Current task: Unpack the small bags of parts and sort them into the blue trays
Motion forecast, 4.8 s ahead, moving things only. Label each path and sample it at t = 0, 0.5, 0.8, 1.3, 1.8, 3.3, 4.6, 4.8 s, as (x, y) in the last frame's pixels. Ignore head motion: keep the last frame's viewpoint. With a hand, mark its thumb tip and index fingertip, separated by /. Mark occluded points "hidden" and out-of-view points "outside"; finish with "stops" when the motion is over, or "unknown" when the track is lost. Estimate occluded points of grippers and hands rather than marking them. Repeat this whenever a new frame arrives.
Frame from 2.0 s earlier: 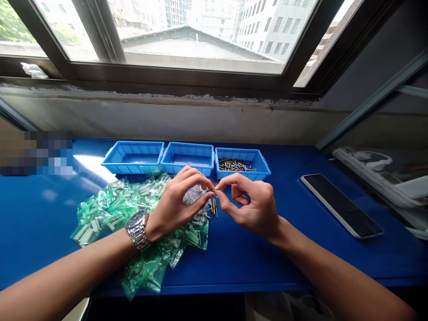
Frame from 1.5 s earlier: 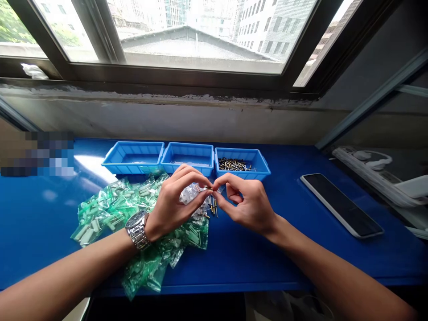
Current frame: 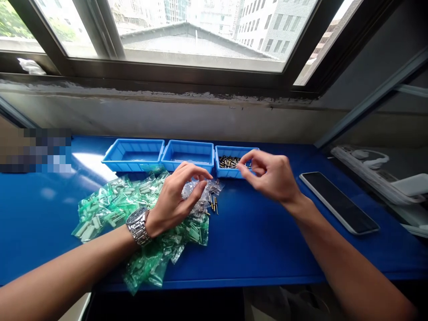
small metal pin: hidden (216, 201) (219, 202) (221, 203) (217, 190) stops
left hand: (207, 181)/(212, 180) (207, 180)/(213, 180) (206, 180)/(213, 180) (207, 182)/(213, 183) (214, 190)/(215, 187) (215, 192)/(214, 190) (214, 188)/(213, 187) (217, 191)/(214, 189)
right hand: (239, 166)/(241, 169) (219, 211)/(226, 208) (230, 205)/(231, 211) (231, 202)/(236, 206) (221, 194)/(221, 192) (214, 195)/(212, 192) (218, 189)/(217, 191) (218, 190)/(220, 190)

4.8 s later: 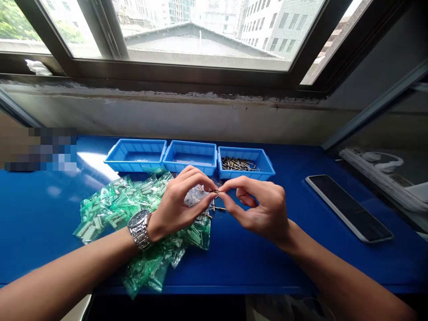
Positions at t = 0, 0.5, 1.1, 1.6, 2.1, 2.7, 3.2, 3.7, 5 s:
small metal pin: (217, 192) (214, 190) (216, 193) (214, 190) (217, 190) (216, 191) (241, 163) hidden hidden
left hand: (218, 193)/(216, 192) (216, 192)/(215, 190) (218, 196)/(215, 195) (216, 193)/(215, 190) (216, 194)/(215, 192) (217, 193)/(217, 190) (210, 184)/(210, 182) (205, 181)/(210, 187) (208, 183)/(213, 189)
right hand: (220, 193)/(222, 193) (219, 192)/(218, 194) (219, 195)/(222, 195) (219, 192)/(220, 193) (220, 193)/(223, 195) (217, 196)/(217, 196) (244, 165)/(246, 167) (214, 215)/(217, 205) (224, 206)/(226, 207)

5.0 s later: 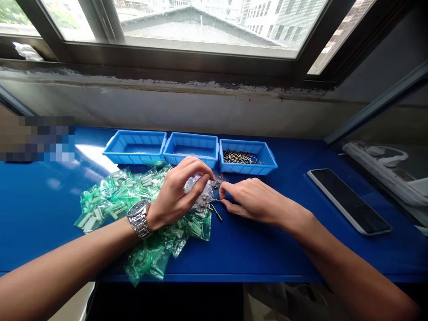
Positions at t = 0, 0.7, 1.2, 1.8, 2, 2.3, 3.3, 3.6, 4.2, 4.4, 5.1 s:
small metal pin: (217, 201) (220, 183) (219, 181) (221, 182) (218, 180) (222, 186) (224, 186) (220, 182) (222, 186) (219, 180) (222, 189)
left hand: (209, 175)/(215, 181) (217, 187)/(219, 184) (218, 186)/(218, 184) (217, 185)/(219, 182) (217, 183)/(218, 181) (220, 189)/(221, 187) (221, 188)/(221, 187) (218, 184)/(219, 182) (220, 188)/(221, 186) (218, 184)/(218, 181) (220, 189)/(220, 187)
right hand: (225, 199)/(227, 200) (224, 188)/(223, 187) (222, 185)/(223, 185) (219, 186)/(218, 185) (222, 184)/(223, 185) (221, 190)/(222, 188) (223, 189)/(224, 188) (219, 186)/(219, 186) (221, 188)/(222, 187) (222, 184)/(224, 185) (220, 190)/(223, 190)

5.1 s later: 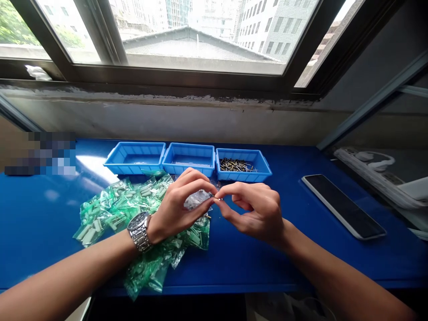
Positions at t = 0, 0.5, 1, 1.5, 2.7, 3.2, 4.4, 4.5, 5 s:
small metal pin: (215, 199) (233, 169) hidden hidden hidden hidden hidden hidden hidden
small metal pin: hidden hidden (216, 200) (216, 200) (218, 189) (215, 194) (214, 191) stops
left hand: (217, 197)/(217, 195) (206, 184)/(210, 178) (203, 183)/(209, 186) (203, 183)/(210, 186) (213, 193)/(214, 182) (213, 194)/(213, 194) stops
right hand: (217, 199)/(219, 198) (235, 171)/(235, 171) (226, 203)/(221, 203) (224, 208)/(222, 208) (224, 194)/(224, 195) (218, 199)/(216, 192) (218, 194)/(219, 195) stops

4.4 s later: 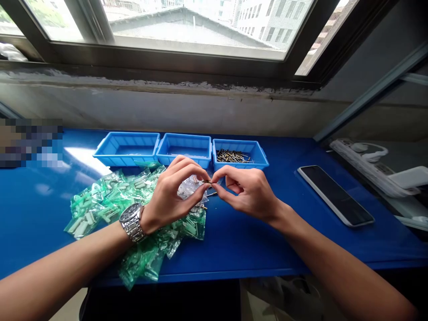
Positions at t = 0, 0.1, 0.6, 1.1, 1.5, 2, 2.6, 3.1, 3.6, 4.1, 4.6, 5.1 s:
small metal pin: (210, 182) (208, 181) (207, 181) (210, 183) (209, 183) (212, 187) (209, 181) (210, 181) (210, 180) (212, 173) hidden hidden
left hand: (210, 184)/(209, 182) (209, 182)/(208, 181) (209, 184)/(209, 182) (211, 184)/(212, 183) (210, 184)/(211, 182) (212, 187)/(212, 186) (210, 183)/(210, 180) (210, 183)/(211, 182) (211, 182)/(211, 181) (207, 178)/(209, 174) (200, 173)/(206, 172) (199, 174)/(205, 172)
right hand: (214, 185)/(214, 185) (216, 183)/(217, 183) (214, 185)/(214, 185) (214, 186)/(216, 185) (212, 186)/(213, 185) (215, 187)/(215, 187) (213, 184)/(214, 184) (216, 184)/(217, 184) (215, 184)/(217, 184) (217, 178)/(218, 177) (223, 174)/(225, 170) (213, 187)/(216, 181)

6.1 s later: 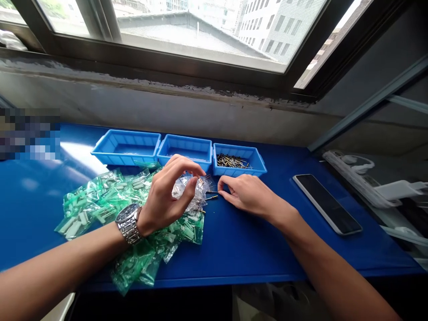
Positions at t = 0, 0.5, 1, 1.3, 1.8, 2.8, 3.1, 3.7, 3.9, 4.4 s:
left hand: (198, 179)/(205, 177) (201, 180)/(208, 173) (210, 188)/(211, 186) (210, 187)/(210, 186) (211, 193)/(212, 194) (212, 194)/(213, 194) (209, 189)/(211, 189) (212, 190)/(212, 190) (212, 191)/(213, 190) (209, 188)/(211, 187)
right hand: (223, 192)/(222, 193) (221, 187)/(221, 187) (216, 189)/(216, 187) (214, 192)/(213, 187) (212, 195)/(213, 196) (213, 196)/(214, 195) (213, 191)/(211, 191) (214, 193)/(215, 193) (215, 191)/(217, 191) (212, 190)/(212, 190)

